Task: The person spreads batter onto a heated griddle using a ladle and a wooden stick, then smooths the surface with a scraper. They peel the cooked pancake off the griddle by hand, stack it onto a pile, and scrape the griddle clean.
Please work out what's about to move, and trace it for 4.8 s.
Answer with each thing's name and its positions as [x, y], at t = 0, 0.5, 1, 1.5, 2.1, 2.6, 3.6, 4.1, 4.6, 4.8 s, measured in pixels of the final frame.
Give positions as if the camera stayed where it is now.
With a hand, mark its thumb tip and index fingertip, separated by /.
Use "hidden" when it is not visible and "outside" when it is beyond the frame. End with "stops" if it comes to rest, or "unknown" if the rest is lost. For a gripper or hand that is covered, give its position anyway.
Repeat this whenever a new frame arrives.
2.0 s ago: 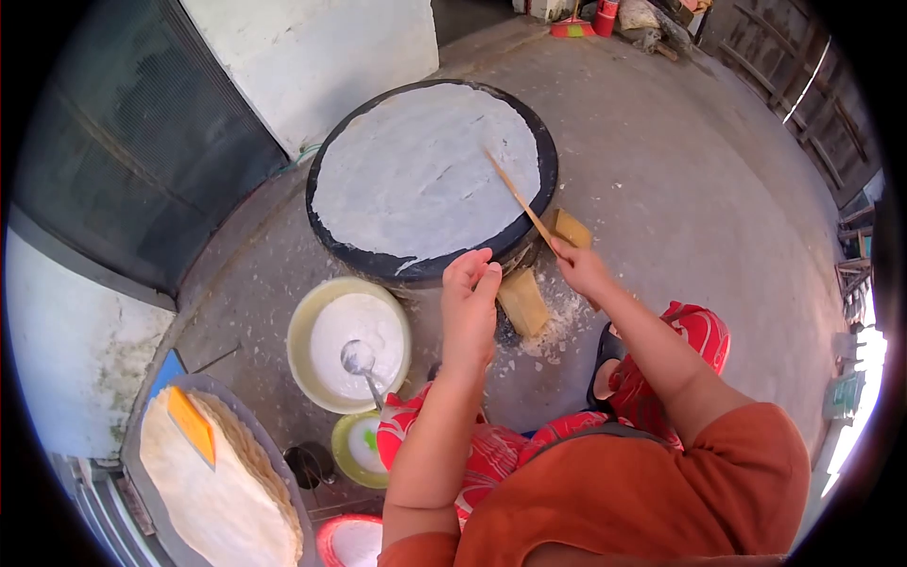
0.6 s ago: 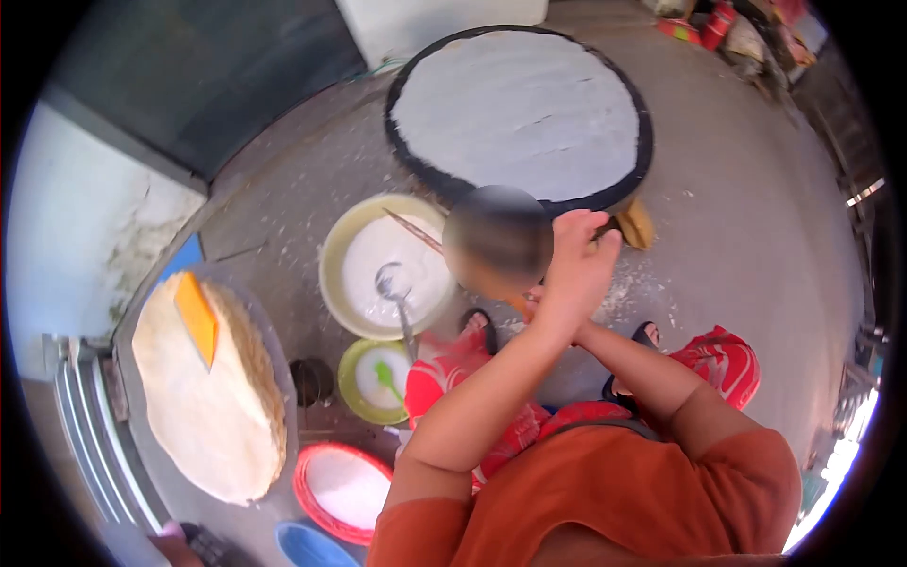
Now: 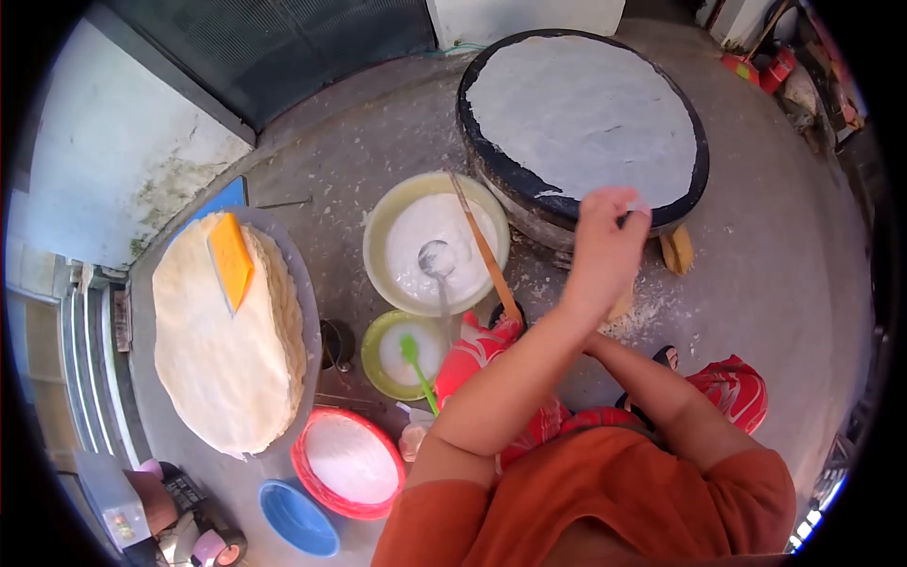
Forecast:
yellow scraper: [230, 262] [221, 270] [207, 230] [570, 325] [616, 231] [641, 278] [677, 350] [686, 303] [728, 182] [723, 137]
left hand: [639, 213]/[630, 194] [261, 258]/[258, 256] [210, 264]/[213, 269] [521, 351]/[535, 319] [511, 390]/[501, 362] [507, 370]/[494, 338] unknown
right hand: [544, 336]/[535, 313] [595, 361]/[590, 353] [593, 344]/[588, 333] [587, 314]/[587, 282] [621, 231]/[634, 219] [654, 277]/[661, 254] [685, 350]/[684, 322] [693, 310]/[693, 285] [733, 182]/[744, 177] [726, 137]/[742, 132]

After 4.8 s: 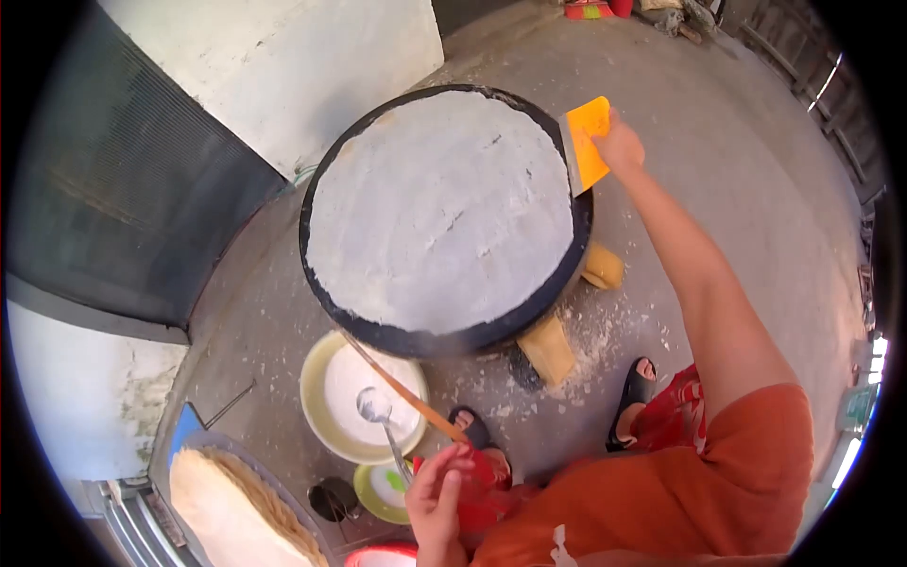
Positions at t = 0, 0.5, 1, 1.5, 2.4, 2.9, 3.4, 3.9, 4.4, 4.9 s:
yellow scraper: [587, 145] [504, 75] [324, 142] [491, 377] [547, 313] [549, 351] [496, 340] [437, 290] [473, 382] [569, 346]
large thin pancake: [439, 211] [439, 211] [439, 211] [413, 211] [447, 265] [447, 265] [455, 220] [440, 196] [424, 203] [429, 274]
left hand: [458, 472]/[456, 450] [430, 397]/[430, 378] [417, 388]/[415, 376] [424, 451]/[424, 425] [445, 445]/[430, 419] [442, 350]/[438, 312] [430, 285]/[430, 279] [389, 252]/[386, 249] [408, 273]/[413, 256] [387, 371]/[392, 365]
right hand: [593, 137]/[610, 115] [516, 70]/[513, 47] [331, 125]/[310, 117] [477, 411]/[474, 409] [559, 320]/[575, 297] [582, 358]/[568, 352] [531, 346]/[515, 344] [461, 296]/[452, 293] [521, 379]/[498, 375] [611, 346]/[592, 317]

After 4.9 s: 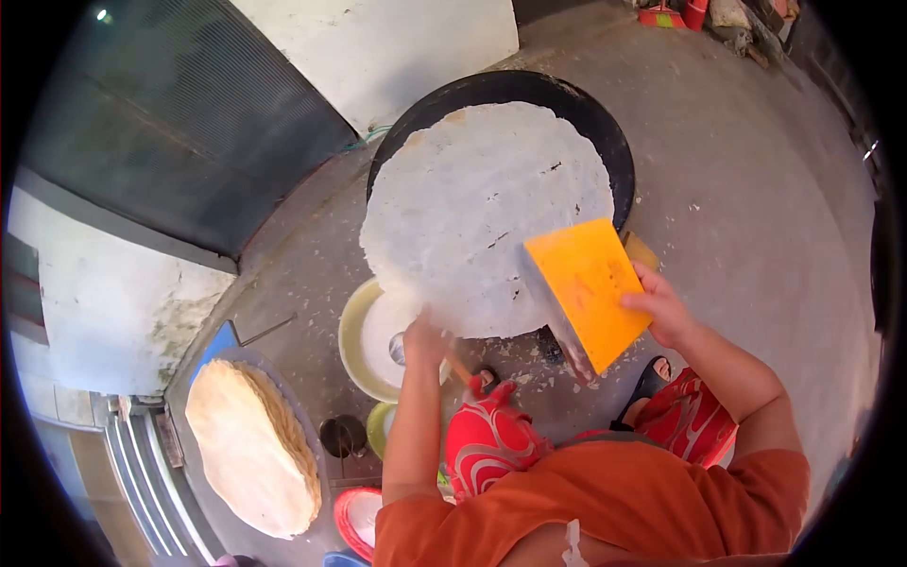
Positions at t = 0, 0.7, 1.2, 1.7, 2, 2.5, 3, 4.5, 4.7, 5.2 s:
wooden spreading stick: [456, 366] [456, 366] [456, 366] [456, 366] [456, 366] [456, 366] [456, 366] [421, 341] [420, 335] [440, 327]
yellow scraper: [588, 295] [408, 232] [181, 289] [386, 428] [404, 370] [435, 349] [402, 335] [256, 440] stops
large thin pancake: [482, 218] [226, 352] [140, 401] [250, 459] [254, 454] stops
left hand: [428, 307]/[432, 305] [154, 424]/[149, 424] [110, 463]/[110, 457] [291, 535]/[282, 528] [277, 533]/[272, 525] [284, 497]/[270, 494] [281, 484]/[257, 483] [288, 474]/[273, 490] [299, 477]/[277, 476] [408, 426]/[399, 420]
right hand: [624, 300]/[611, 275] [323, 188]/[308, 108] [67, 396]/[65, 385] [289, 456]/[263, 452] [328, 375]/[310, 357] [390, 336]/[379, 316] [359, 342]/[367, 350] [461, 369]/[464, 373] [463, 368]/[465, 371] [476, 377]/[486, 341]

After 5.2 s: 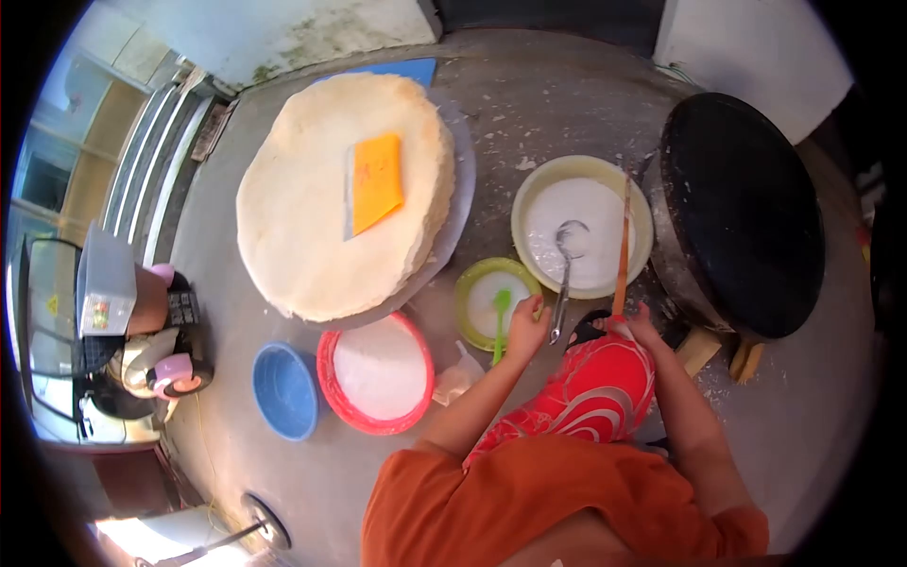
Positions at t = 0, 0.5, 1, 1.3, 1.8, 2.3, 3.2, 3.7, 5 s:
wooden spreading stick: [624, 255] [688, 216] [611, 280] [574, 303] [550, 299] [546, 294] [634, 283] [708, 316] [717, 328]
metal ladle: [567, 266] [567, 266] [567, 266] [567, 266] [567, 266] [567, 266] [571, 270] [579, 247] [568, 254]
green plastic brush: [500, 323] [501, 310] [497, 313] [497, 309] [492, 308] [486, 307] [528, 362] stops
left hand: [547, 309]/[539, 296] [521, 340]/[514, 323] [512, 359]/[498, 336] [501, 342]/[499, 347] [494, 340]/[494, 345] [491, 343]/[492, 349] [558, 303]/[561, 308] [564, 291]/[565, 294] [561, 291]/[555, 296]
right hand: [612, 320]/[637, 301] [689, 302]/[695, 283] [663, 339]/[655, 308] [614, 314]/[612, 306] [600, 304]/[589, 303] [591, 303]/[581, 297] [691, 348]/[683, 332] [731, 402]/[731, 384] [734, 414]/[739, 391]

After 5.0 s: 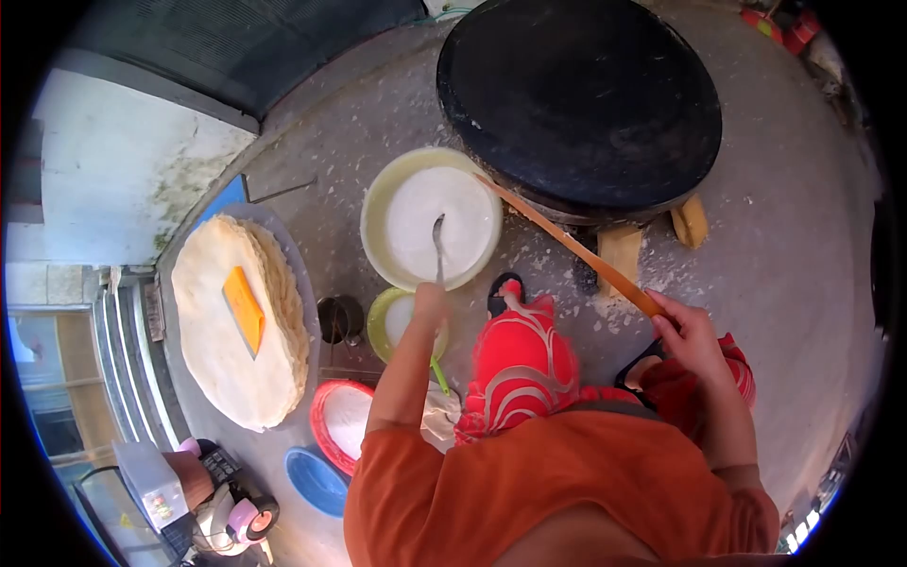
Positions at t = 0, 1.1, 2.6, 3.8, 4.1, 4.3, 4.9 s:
wooden spreading stick: [574, 247] [568, 243] [606, 154] [568, 98] [535, 129] [535, 76] [523, 60]
metal ladle: [438, 248] [441, 247] [403, 101] [454, 87] [417, 10] outside [422, 217]
left hand: [443, 288]/[443, 294] [444, 286]/[444, 292] [409, 164]/[423, 162] [465, 115]/[471, 118] [420, 41]/[437, 31] [404, 13]/outside [422, 265]/[436, 247]
right hand: [660, 320]/[651, 291] [654, 320]/[648, 290] [683, 255]/[682, 220] [638, 157]/[623, 128] [624, 176]/[602, 151] [599, 118]/[576, 92] [593, 111]/[578, 87]

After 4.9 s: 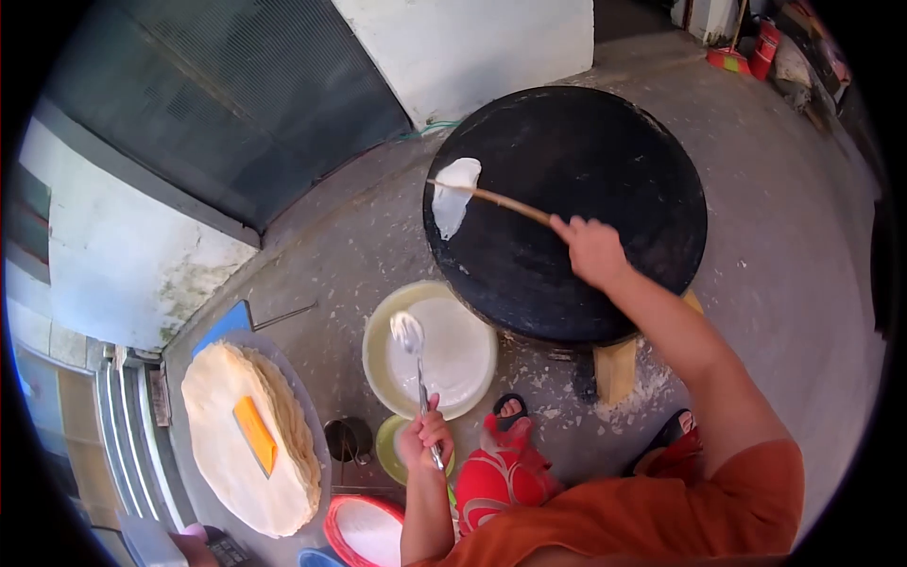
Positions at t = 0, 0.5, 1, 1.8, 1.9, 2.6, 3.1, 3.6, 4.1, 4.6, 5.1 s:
wooden spreading stick: [503, 201] [494, 216] [521, 158] [553, 156] [526, 188] [554, 174] [616, 136] [665, 148] [631, 154] [658, 169] [577, 188]
metal ladle: [418, 369] [435, 380] [440, 380] [441, 376] [440, 376] [442, 373] [446, 376] [412, 389] [433, 389] stops
left hand: [421, 412]/[433, 397] [439, 416]/[448, 401] [442, 416]/[450, 402] [444, 413]/[453, 401] [444, 412]/[452, 399] [443, 410]/[453, 399] [445, 412]/[455, 401] [413, 423]/[423, 411] [435, 434]/[450, 415] stops
right hand: [575, 246]/[559, 223] [547, 254]/[534, 231] [566, 199]/[561, 183] [583, 206]/[581, 182] [570, 238]/[561, 212] [586, 234]/[585, 202] [639, 185]/[641, 171] [688, 181]/[681, 166] [666, 184]/[653, 176] [682, 210]/[676, 200] [624, 217]/[615, 207]

